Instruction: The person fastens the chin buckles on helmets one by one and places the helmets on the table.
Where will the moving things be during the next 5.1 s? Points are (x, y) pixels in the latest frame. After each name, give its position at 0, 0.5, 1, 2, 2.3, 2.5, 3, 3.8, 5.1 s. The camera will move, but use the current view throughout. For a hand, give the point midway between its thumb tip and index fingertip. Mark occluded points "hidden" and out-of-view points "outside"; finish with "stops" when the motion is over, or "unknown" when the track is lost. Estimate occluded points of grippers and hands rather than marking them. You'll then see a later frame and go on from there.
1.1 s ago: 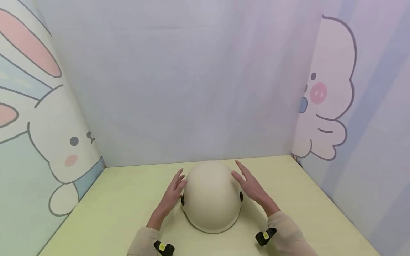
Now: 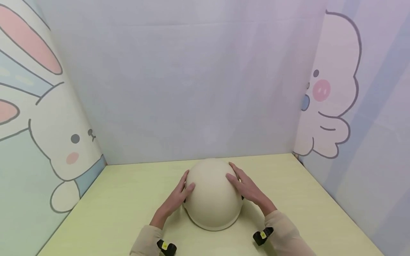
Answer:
cream helmet with chin strap: (213, 194) (213, 193) (213, 193) (212, 189) (212, 187) (212, 186) (212, 185) (212, 182) (214, 177)

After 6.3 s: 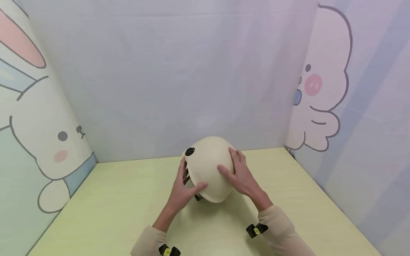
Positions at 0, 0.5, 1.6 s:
left hand: (194, 170) (199, 180) (211, 190)

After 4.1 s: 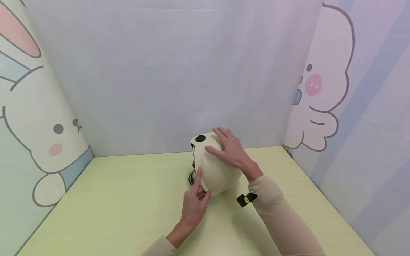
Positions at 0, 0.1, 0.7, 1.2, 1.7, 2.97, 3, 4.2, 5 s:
right hand: (210, 138) (208, 138) (206, 140) (210, 143) (214, 142) (220, 144) (220, 144) (225, 146) (228, 149)

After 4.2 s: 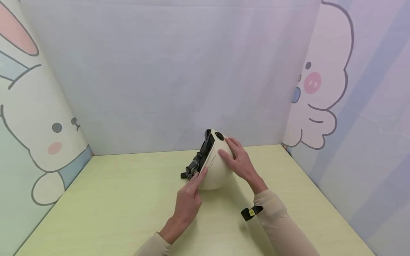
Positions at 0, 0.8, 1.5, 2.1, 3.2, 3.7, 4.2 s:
left hand: (200, 180) (198, 179) (199, 180) (199, 180) (183, 165) (180, 166) (178, 165)
right hand: (224, 145) (226, 148) (230, 150) (230, 151) (233, 150) stops

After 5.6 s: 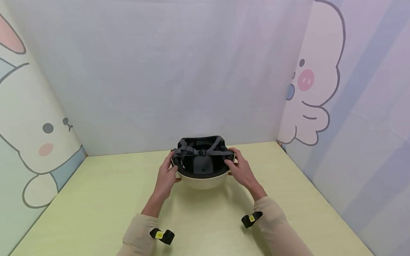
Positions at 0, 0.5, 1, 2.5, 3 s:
left hand: (174, 159) (175, 161) (176, 164) (166, 157) (160, 160)
right hand: (228, 156) (229, 159) (228, 160) (223, 150) (195, 149)

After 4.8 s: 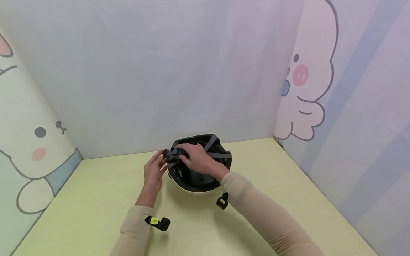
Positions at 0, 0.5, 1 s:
right hand: (176, 153) (176, 147) (183, 148)

